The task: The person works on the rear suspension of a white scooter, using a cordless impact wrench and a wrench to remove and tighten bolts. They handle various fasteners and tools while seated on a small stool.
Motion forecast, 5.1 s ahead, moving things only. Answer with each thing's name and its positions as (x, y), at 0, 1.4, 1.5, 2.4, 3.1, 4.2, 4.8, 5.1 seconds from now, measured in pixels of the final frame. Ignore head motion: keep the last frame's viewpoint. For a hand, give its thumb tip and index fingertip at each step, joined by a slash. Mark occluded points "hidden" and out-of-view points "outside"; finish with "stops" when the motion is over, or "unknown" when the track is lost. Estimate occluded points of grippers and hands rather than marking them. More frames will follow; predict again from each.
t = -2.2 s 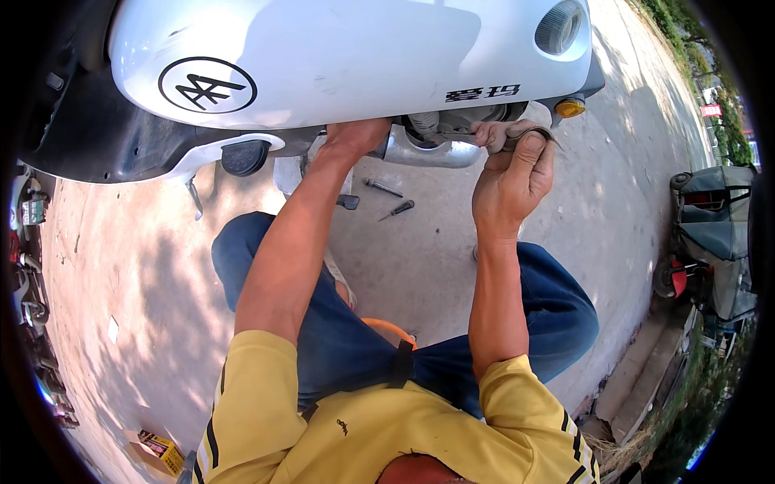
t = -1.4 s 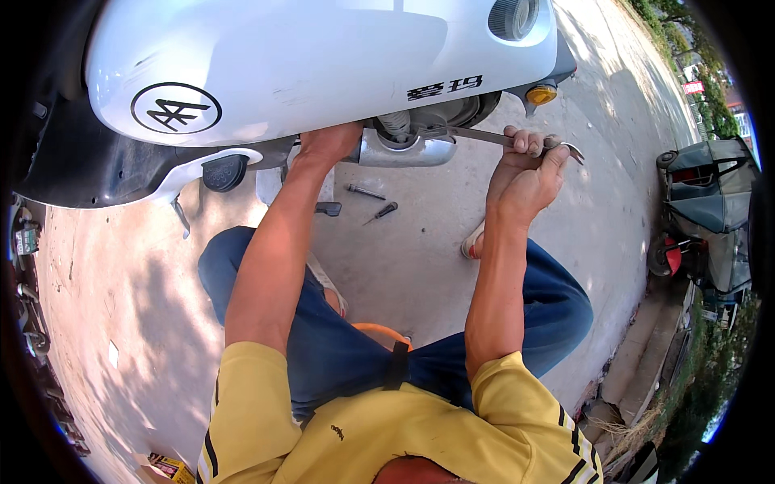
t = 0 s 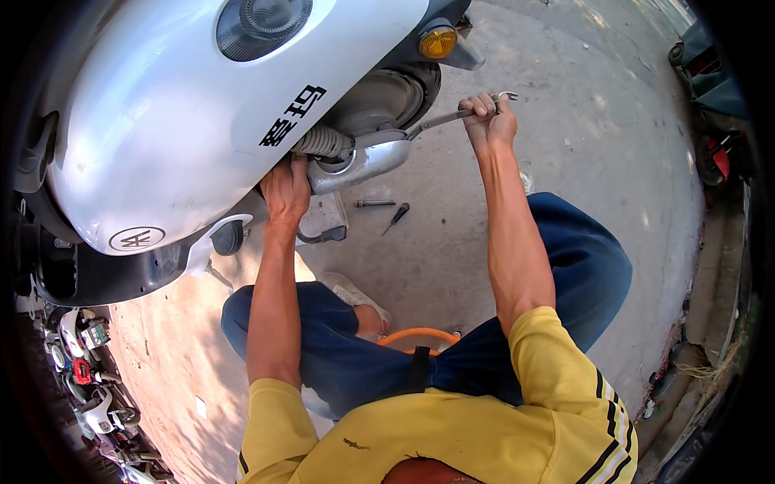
flat metal pry bar: (458, 116) (451, 131) (451, 145) (455, 155) (386, 261) (333, 243) (383, 229) (377, 244)
left hand: (308, 154)/(293, 142) (333, 169)/(300, 149) (331, 170)/(298, 149) (317, 185)/(283, 156) (343, 222)/(352, 229) (327, 196)/(328, 218) (344, 206)/(351, 215) (342, 204)/(348, 215)
right hand: (506, 93)/(495, 99) (498, 111)/(484, 116) (502, 133)/(489, 136) (502, 142)/(494, 144) (350, 224)/(347, 240) (328, 208)/(311, 220) (360, 213)/(358, 232) (355, 213)/(346, 232)

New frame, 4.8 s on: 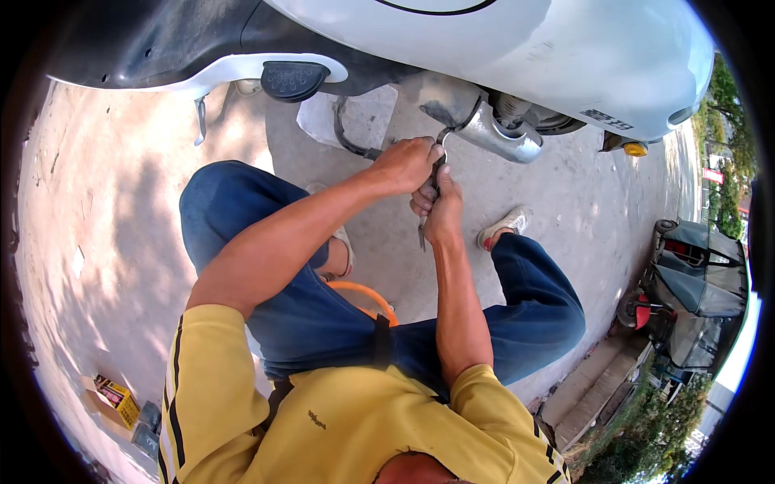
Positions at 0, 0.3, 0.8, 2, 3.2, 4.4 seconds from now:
flat metal pry bar: (434, 188) (418, 195) (382, 140) (421, 225) stops
shiny silver trim cover: (501, 137) (501, 137) (501, 137) (481, 126) (299, 177) (278, 128)
left hand: (440, 148)/(426, 157) (439, 145)/(424, 154) (426, 106)/(409, 126) (429, 102)/(434, 92) (273, 165)/(261, 153) (414, 184)/(420, 173)
right hand: (446, 164)/(431, 178) (441, 161)/(423, 171) (434, 136)/(417, 130) (524, 120)/(506, 123) (413, 204)/(415, 213) (395, 237)/(415, 230)

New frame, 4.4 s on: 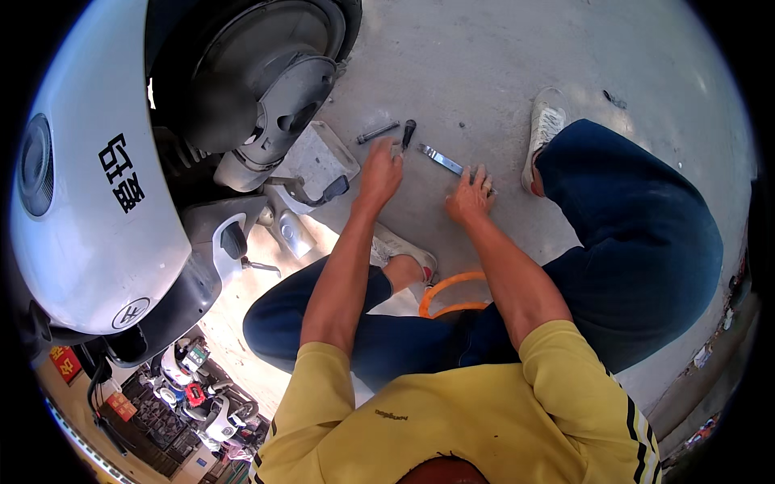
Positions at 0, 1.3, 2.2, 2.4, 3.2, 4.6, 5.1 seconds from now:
cordless impact wrench: hidden (332, 17) (388, 43) (404, 52) (463, 169) (489, 185) (485, 181)
long dark socket: (378, 132) (378, 132) (378, 132) (378, 132) (378, 132) (385, 129) (404, 134)
short chrome socket: hidden (312, 41) hidden hidden (408, 168) (395, 136) (395, 136)
left hand: (399, 156)/(395, 141) (324, 55)/(304, 48) (381, 55)/(364, 54) (401, 82)/(386, 83) (428, 178)/(415, 194) (378, 137)/(374, 131) (411, 136)/(407, 134)
right hand: (453, 197)/(469, 168) (436, 212)/(466, 182) (440, 210)/(467, 178) (443, 205)/(467, 175) (451, 200)/(452, 178) (462, 200)/(471, 191) (454, 198)/(463, 187)

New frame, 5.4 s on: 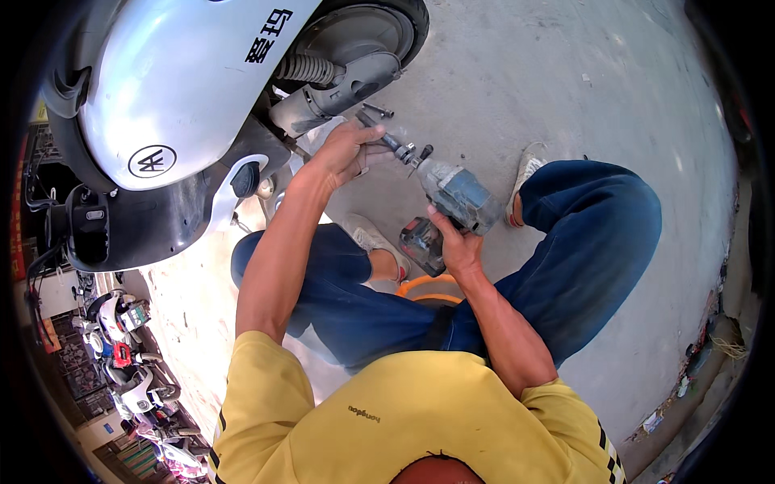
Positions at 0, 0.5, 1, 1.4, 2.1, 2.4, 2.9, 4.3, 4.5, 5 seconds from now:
cordless impact wrench: (458, 202) (402, 233) (409, 203) (389, 216) (406, 210) (403, 179) (403, 180) (407, 184) (409, 189) (431, 207)
long dark socket: (377, 129) (343, 163) (378, 117) (348, 137) (372, 120) (362, 96) (365, 99) (372, 100) (372, 100) (410, 133)
left hand: (382, 128)/(387, 133) (355, 160)/(363, 165) (389, 125)/(393, 138) (362, 144)/(367, 156) (379, 127)/(383, 139) (370, 99)/(375, 112) (370, 103)/(374, 118) (345, 96)/(369, 103) (344, 94)/(370, 104) (346, 96)/(377, 104)
right hand: (428, 210)/(436, 201) (400, 232)/(403, 214) (397, 208)/(399, 200) (383, 221)/(385, 210) (384, 210)/(391, 203) (379, 187)/(384, 179) (374, 189)/(381, 180) (391, 189)/(397, 179) (405, 188)/(408, 178) (431, 209)/(434, 198)

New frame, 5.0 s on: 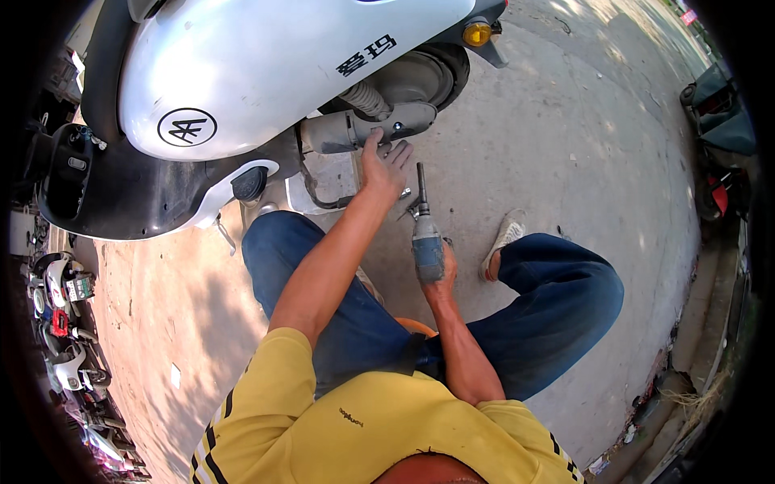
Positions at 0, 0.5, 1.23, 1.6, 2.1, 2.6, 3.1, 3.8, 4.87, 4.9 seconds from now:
cordless impact wrench: (427, 250) (420, 258) (406, 264) (407, 276) stops
long dark socket: (421, 179) (414, 214) (419, 222) (420, 231) (422, 237) (411, 230) stops
left hand: (378, 130)/(395, 144) (398, 124)/(406, 130) (400, 131)/(407, 130) (392, 131)/(405, 132) (401, 130)/(407, 128) (389, 142)/(407, 137) (392, 150)/(405, 147) (334, 229)/(334, 225) (333, 156)/(333, 156) (324, 154)/(326, 153)
right hand: (422, 252)/(427, 243) (416, 272)/(429, 254) (403, 281)/(417, 264) (408, 289)/(419, 275) (415, 267)/(427, 256) (412, 153)/(413, 137) (413, 146)/(413, 136) (431, 133)/(430, 118) (415, 97)/(431, 108) (413, 96)/(427, 107)

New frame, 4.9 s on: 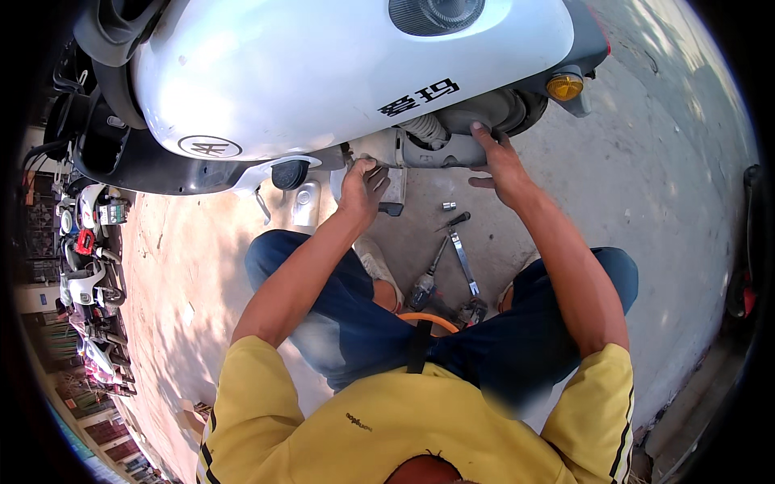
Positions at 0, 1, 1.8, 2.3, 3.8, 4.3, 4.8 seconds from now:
left hand: (369, 162)/(373, 157) (366, 133)/(373, 131) (366, 135)/(372, 134) (351, 131)/(369, 125) (351, 133)/(363, 128) (357, 132)/(368, 133) (357, 133)/(366, 134)
right hand: (474, 125)/(488, 133) (518, 110)/(518, 120) (497, 113)/(510, 121) (481, 138)/(478, 154) (572, 141)/(570, 144) (542, 128)/(558, 141) (475, 147)/(497, 144)

